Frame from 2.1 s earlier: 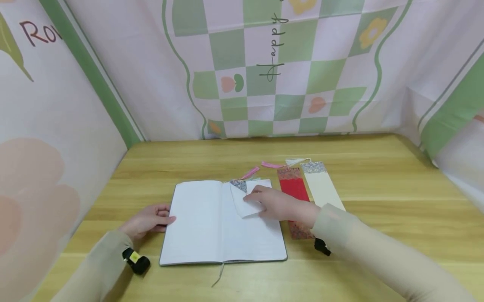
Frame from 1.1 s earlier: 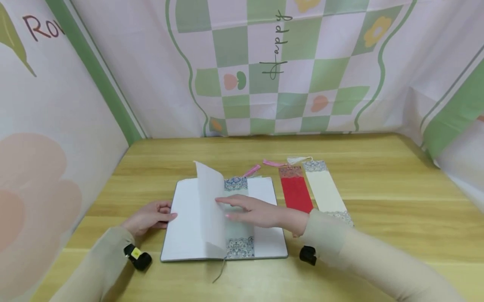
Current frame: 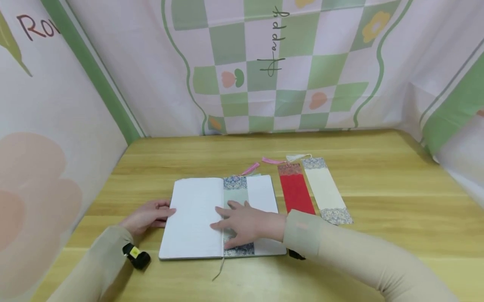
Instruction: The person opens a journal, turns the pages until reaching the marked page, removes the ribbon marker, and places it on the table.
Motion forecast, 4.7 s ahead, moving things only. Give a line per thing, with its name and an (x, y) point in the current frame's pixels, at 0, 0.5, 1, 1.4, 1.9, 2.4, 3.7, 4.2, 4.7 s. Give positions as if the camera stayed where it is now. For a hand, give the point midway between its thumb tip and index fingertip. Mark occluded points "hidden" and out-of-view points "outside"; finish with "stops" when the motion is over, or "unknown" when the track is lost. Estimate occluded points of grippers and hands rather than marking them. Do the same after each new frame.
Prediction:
pale blue bookmark with pink tassel: (237, 214) (237, 214) (237, 214) (236, 215) (225, 216) (224, 217) (229, 214) (247, 207) (292, 180)
right hand: (227, 237) (234, 209) (254, 186) (246, 191) (239, 193) (235, 195) (247, 188) (263, 179) (306, 156)

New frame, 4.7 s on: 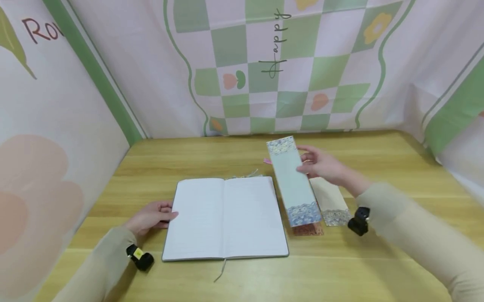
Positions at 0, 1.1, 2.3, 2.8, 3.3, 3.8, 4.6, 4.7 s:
pale blue bookmark with pink tassel: (293, 181) (365, 183) (358, 186) stops
right hand: (307, 157) (375, 165) (322, 174) (276, 199) (271, 195) (270, 193) (266, 201) (264, 201)

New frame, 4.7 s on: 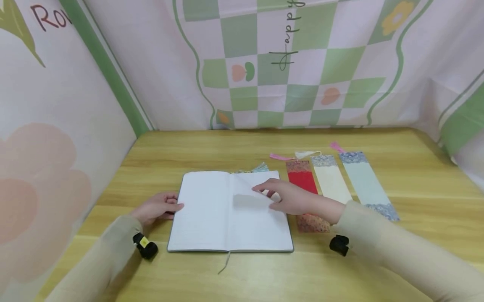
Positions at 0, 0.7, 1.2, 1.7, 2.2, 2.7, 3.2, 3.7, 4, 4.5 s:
right hand: (270, 197) (234, 205) (229, 231) (239, 223) (265, 191) (269, 183) (269, 187) (247, 189) (230, 213) (227, 229)

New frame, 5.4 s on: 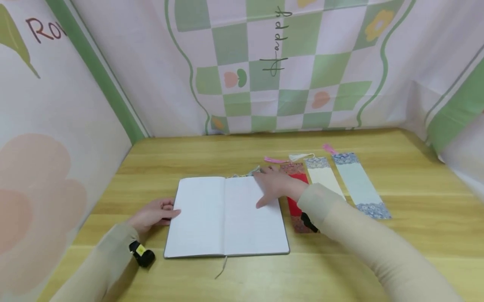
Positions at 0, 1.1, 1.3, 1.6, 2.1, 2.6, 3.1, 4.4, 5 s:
yellow bookmark with blue tassel: hidden (242, 213) (242, 213) (242, 213) (242, 213) (242, 213) (240, 212) (268, 200) (366, 163)
right hand: (263, 189) (239, 186) (228, 200) (220, 223) (217, 234) (236, 207) (251, 191) (275, 164) (374, 130)

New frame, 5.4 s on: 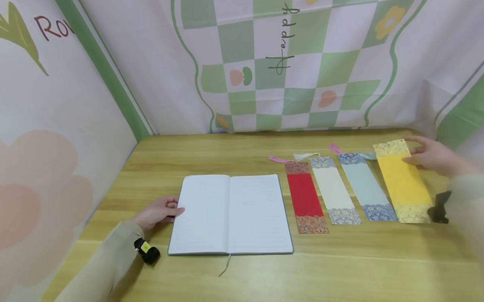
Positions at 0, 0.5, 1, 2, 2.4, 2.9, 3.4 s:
green-covered journal: (230, 215) (229, 215) (230, 215) (233, 211) (242, 211) (254, 210) hidden
left hand: (194, 209) (193, 209) (193, 208) (214, 179) (231, 176) (252, 189) unknown
right hand: (414, 147) (409, 159) (403, 148) (268, 174) (244, 170) (258, 162) unknown

